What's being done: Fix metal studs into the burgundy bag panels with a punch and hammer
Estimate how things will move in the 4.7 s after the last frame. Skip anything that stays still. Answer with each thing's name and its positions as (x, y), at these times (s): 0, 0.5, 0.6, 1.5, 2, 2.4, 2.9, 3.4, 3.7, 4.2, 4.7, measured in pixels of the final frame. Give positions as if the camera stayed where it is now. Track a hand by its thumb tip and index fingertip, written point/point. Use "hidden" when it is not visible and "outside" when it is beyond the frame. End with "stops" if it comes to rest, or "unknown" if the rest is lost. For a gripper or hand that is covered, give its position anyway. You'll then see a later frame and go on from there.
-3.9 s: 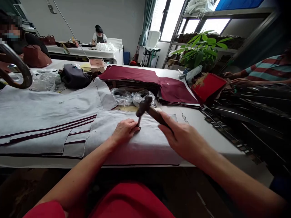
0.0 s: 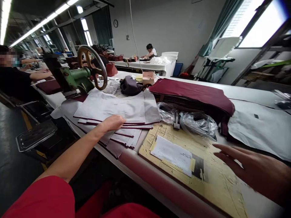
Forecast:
burgundy panel with grey backing: (117, 108) (107, 112) (128, 134) (177, 172) (180, 170) (175, 167) stops
left hand: (121, 123)/(123, 124) (127, 124)/(134, 118) (150, 167)/(161, 164) (174, 136)/(179, 130) (186, 200)/(186, 162) (187, 195)/(187, 161) (189, 198)/(186, 160) (187, 193)/(182, 161) (185, 188)/(182, 160) (183, 185)/(181, 161) (183, 185)/(180, 160)

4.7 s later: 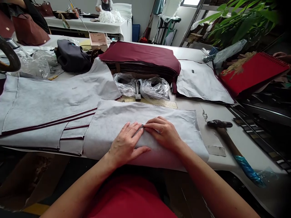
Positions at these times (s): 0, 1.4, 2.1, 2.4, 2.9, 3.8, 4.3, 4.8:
small black patch: hidden hidden hidden (160, 79) (143, 127) (143, 126) (143, 125) (145, 127)
right hand: (147, 128)/(142, 127) (150, 131)/(145, 125) (153, 86)/(152, 86) (158, 80)/(158, 82) (149, 127)/(144, 126) (150, 131)/(143, 127) (151, 133)/(144, 128) (134, 92)/(136, 93)

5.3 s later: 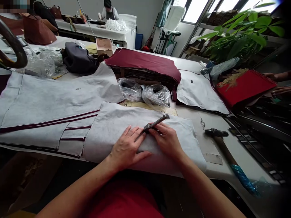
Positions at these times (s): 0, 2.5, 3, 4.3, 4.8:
steel punch: (156, 123) (149, 122) (140, 89) hidden (141, 95)
hammer with blue-taped handle: (230, 159) (209, 151) (243, 158) (236, 153) (236, 153)
burgundy panel with grey backing: (145, 137) (145, 137) (145, 137) (226, 67) (202, 92)
left hand: (151, 153)/(147, 134) (146, 131)/(145, 131) (143, 99)/(140, 103) (200, 52)/(205, 55) (144, 139)/(146, 136)
right hand: (150, 129)/(147, 126) (189, 141)/(186, 120) (231, 153)/(235, 143) (251, 90)/(246, 78) unknown

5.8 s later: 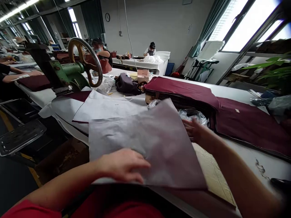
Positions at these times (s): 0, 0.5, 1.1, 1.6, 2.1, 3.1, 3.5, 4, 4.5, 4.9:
burgundy panel with grey backing: (145, 145) (141, 158) (180, 167) (180, 164) (175, 158) stops
left hand: (143, 165)/(149, 156) (128, 139)/(128, 137) (182, 135)/(173, 132) (183, 184)/(185, 159) (183, 183)/(183, 157) (179, 168)/(177, 155) (178, 166)/(177, 155) stops
right hand: (190, 119)/(176, 121) (161, 180)/(162, 158) (228, 176)/(223, 178) (218, 153)/(215, 146) (159, 109)/(160, 108) (179, 152)/(176, 151) (181, 154)/(175, 151) (180, 155)/(175, 153) (181, 157)/(174, 152) (189, 153)/(182, 145)

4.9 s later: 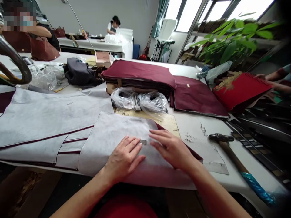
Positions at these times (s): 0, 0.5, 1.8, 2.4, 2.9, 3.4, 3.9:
steel punch: (137, 103) (137, 103) (137, 103) (136, 102) (150, 101) (148, 135) (146, 132)
left hand: (144, 154)/(144, 144) (143, 152)/(145, 143) (143, 152)/(143, 142) (143, 152)/(145, 143) (143, 152)/(144, 143) (142, 153)/(144, 142) (142, 141)/(144, 134)
right hand: (152, 138)/(146, 132) (152, 100)/(150, 98) (147, 144)/(141, 140) (136, 110)/(139, 111) (148, 106)/(145, 108) (146, 140)/(142, 139) (147, 140)/(142, 134)

